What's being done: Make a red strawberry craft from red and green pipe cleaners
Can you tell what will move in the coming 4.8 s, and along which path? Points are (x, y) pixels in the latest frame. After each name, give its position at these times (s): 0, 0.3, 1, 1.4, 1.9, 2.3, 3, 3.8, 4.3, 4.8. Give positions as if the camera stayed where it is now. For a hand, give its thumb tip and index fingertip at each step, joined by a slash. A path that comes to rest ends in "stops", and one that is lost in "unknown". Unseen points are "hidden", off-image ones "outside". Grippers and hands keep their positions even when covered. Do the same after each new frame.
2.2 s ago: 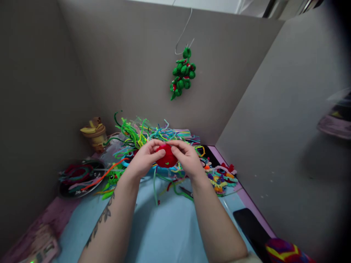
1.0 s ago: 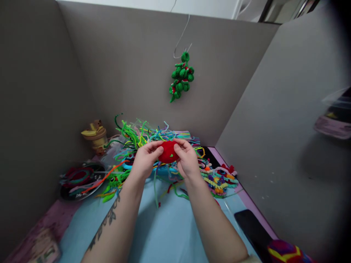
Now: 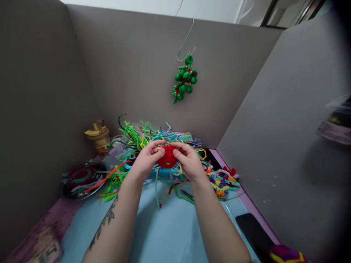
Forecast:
red pipe-cleaner strawberry body: (167, 157) (166, 156) (165, 159) (169, 155) (169, 156) (171, 151) (167, 148) (167, 140) (165, 188) (207, 200)
left hand: (167, 150)/(166, 143) (167, 149)/(162, 140) (167, 151)/(163, 142) (164, 149)/(164, 148) (164, 151)/(164, 143) (169, 154)/(166, 141) (163, 147)/(157, 141) (160, 144)/(155, 131) (159, 179)/(164, 163) (248, 221)/(222, 178)
right hand: (173, 150)/(171, 144) (171, 150)/(169, 145) (169, 152)/(167, 148) (178, 144)/(176, 141) (177, 146)/(175, 146) (176, 146)/(176, 144) (173, 150)/(178, 147) (171, 152)/(174, 147) (167, 207)/(167, 212) outside

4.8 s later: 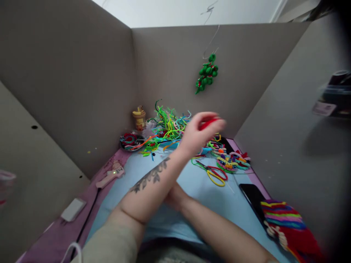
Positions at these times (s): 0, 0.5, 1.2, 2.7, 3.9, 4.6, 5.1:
red pipe-cleaner strawberry body: (208, 123) (199, 152) (175, 160) (177, 162) (176, 159) (174, 161) (172, 154)
left hand: (222, 123)/(217, 116) (203, 138)/(212, 144) (178, 150)/(182, 154) (177, 150)/(182, 155) (173, 149)/(174, 152) (167, 150)/(176, 155) (163, 149)/(169, 150)
right hand: (167, 168)/(167, 174) (192, 149)/(173, 151) (178, 158)/(176, 156) (175, 161)/(180, 148) (173, 158)/(177, 152) (172, 162)/(174, 153) (170, 161)/(169, 157)

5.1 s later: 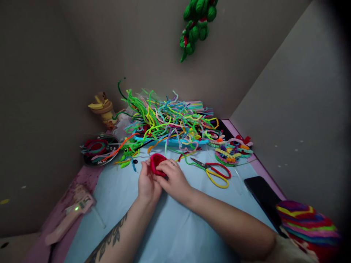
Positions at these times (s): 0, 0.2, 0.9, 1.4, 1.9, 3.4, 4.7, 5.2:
red pipe-cleaner strawberry body: (158, 164) (160, 158) (162, 155) (162, 158) (162, 159) (169, 195) (169, 192) (168, 192)
left hand: (144, 159)/(153, 159) (152, 158)/(149, 149) (161, 166)/(164, 168) (157, 161)/(158, 167) (157, 162)/(158, 168) (169, 207)/(176, 185) (165, 201)/(171, 179) (165, 201)/(170, 181)
right hand: (155, 177)/(153, 172) (161, 169)/(158, 168) (167, 165)/(164, 167) (168, 164)/(165, 159) (166, 167)/(164, 164) (178, 180)/(172, 178) (179, 192)/(167, 185) (176, 194)/(167, 186)

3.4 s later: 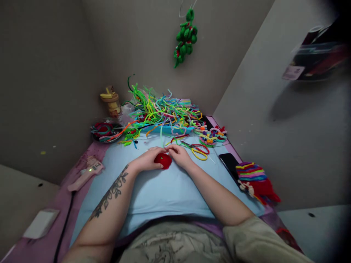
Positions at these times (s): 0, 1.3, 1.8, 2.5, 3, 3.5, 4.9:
left hand: (162, 168)/(168, 154) (159, 165)/(164, 152) (159, 165)/(164, 153) (156, 167)/(161, 151) (158, 164)/(157, 157) (155, 158)/(163, 150) (154, 157)/(159, 148)
right hand: (170, 151)/(165, 150) (170, 161)/(161, 155) (168, 161)/(161, 156) (173, 158)/(167, 149) (174, 155)/(168, 148) (168, 166)/(164, 151) (173, 159)/(168, 151)

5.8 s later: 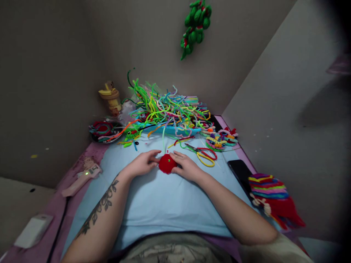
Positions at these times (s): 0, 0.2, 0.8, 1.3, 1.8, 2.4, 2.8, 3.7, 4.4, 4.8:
left hand: (157, 165)/(161, 152) (157, 166)/(161, 152) (163, 169)/(166, 154) (158, 168)/(164, 153) (156, 163)/(160, 152) (158, 163)/(162, 154) (157, 164)/(162, 151) (157, 165)/(165, 151) (159, 166)/(162, 151) (163, 169)/(165, 160)
right hand: (170, 171)/(167, 155) (171, 171)/(167, 155) (166, 176)/(166, 151) (171, 176)/(168, 155) (171, 176)/(167, 154) (169, 177)/(167, 152) (166, 176)/(167, 151) (170, 173)/(173, 150) (172, 173)/(168, 153) (175, 173)/(172, 158)

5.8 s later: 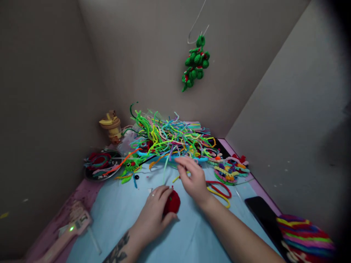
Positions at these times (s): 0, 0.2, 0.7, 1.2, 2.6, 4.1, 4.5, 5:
lime green pipe cleaner: hidden (164, 139) (166, 161) (162, 192) (98, 200) (159, 189) (147, 183) (143, 196)
lime green pipe cleaner: hidden hidden hidden hidden (146, 126) (176, 207) (175, 204) (176, 216)
left hand: (176, 217)/(176, 192) (172, 212)/(175, 195) (160, 202)/(166, 191) (167, 197)/(171, 190) (81, 203)/(81, 207) (164, 176)/(163, 177) (164, 184)/(165, 185) (169, 195)/(173, 193)
right hand: (180, 166)/(173, 161) (167, 139)/(169, 135) (184, 159)/(181, 155) (176, 191)/(174, 189) (147, 130)/(147, 124) (167, 190)/(168, 195) (172, 192)/(170, 183) (173, 197)/(170, 196)

